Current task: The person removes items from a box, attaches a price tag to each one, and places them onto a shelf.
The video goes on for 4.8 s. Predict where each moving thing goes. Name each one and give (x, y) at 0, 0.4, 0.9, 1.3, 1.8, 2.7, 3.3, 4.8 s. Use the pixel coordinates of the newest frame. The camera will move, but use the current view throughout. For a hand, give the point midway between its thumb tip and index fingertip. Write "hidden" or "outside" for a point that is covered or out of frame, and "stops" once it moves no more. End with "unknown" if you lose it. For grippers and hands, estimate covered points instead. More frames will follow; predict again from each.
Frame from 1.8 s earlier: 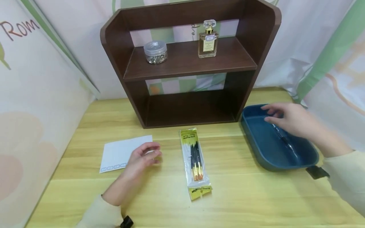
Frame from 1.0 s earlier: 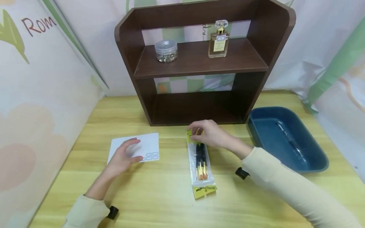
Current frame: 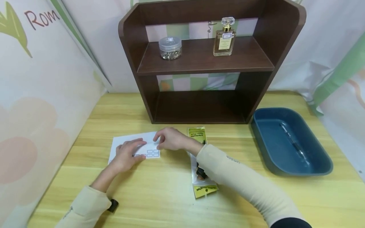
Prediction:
white sheet of price labels: (135, 146) (139, 143) (141, 139) stops
small blue-bordered price sticker: (149, 151) (146, 143) (147, 139) (147, 136) (146, 133) (148, 134) hidden hidden
left hand: (153, 149) (149, 142) (152, 138) (152, 139) (150, 137) stops
right hand: (163, 145) (160, 139) (155, 136) (155, 133) (155, 132) (152, 135) stops

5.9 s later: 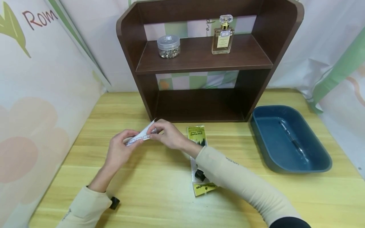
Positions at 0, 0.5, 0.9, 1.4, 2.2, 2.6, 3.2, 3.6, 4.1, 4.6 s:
white sheet of price labels: (139, 136) (138, 136) (139, 137) (136, 142) (136, 145) (131, 145) stops
small blue-bordered price sticker: (149, 133) (151, 132) (155, 131) (169, 134) (191, 134) (199, 139) (202, 143) (202, 145) stops
left hand: (149, 138) (148, 139) (147, 141) (151, 147) (153, 156) (148, 155) (172, 154) (190, 149) (195, 147) (197, 146)
right hand: (156, 136) (160, 136) (163, 134) (176, 136) (198, 135) (206, 137) (211, 144) (212, 146) stops

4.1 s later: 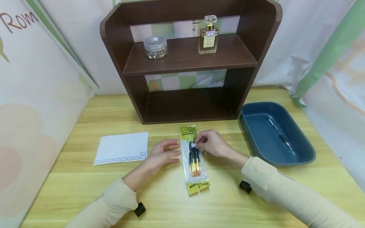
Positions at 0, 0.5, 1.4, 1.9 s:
left hand: (187, 147) (189, 146) (194, 146) (194, 147)
right hand: (203, 146) (204, 146) (204, 142) (216, 107)

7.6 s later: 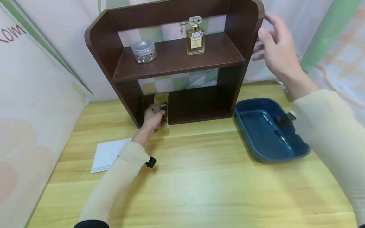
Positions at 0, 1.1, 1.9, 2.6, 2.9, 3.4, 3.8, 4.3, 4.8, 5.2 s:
black and clear pen: (277, 132) (277, 132) (277, 132) (277, 132) (280, 131) (282, 132) (285, 135) (282, 132) (278, 129) (276, 124)

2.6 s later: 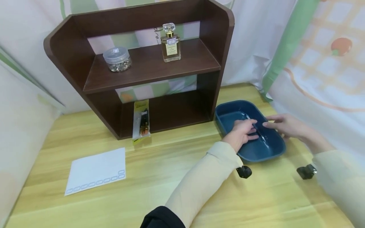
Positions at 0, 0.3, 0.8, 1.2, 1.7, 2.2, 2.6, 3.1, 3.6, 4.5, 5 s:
black and clear pen: (258, 132) (258, 130) (260, 131) (263, 133) (260, 131) (257, 128) (253, 125) (252, 126) (229, 126) (183, 147) (167, 157)
left hand: (260, 120) (263, 123) (265, 126) (269, 128) (265, 125) (261, 120) (258, 116) (255, 114) (236, 116) (195, 139) (180, 147)

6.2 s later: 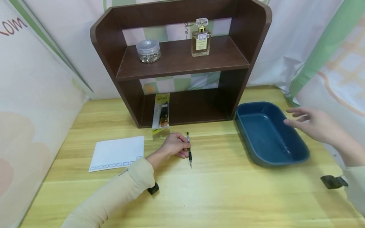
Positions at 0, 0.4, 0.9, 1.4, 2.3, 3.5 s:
white sheet of price labels: (118, 153) (118, 153) (118, 153) (118, 153) (118, 153) (116, 145)
left hand: (197, 144) (193, 147) (149, 149) (109, 153) (143, 154) (136, 147)
right hand: (292, 116) (260, 114) (204, 129) (170, 140) (148, 148) (140, 142)

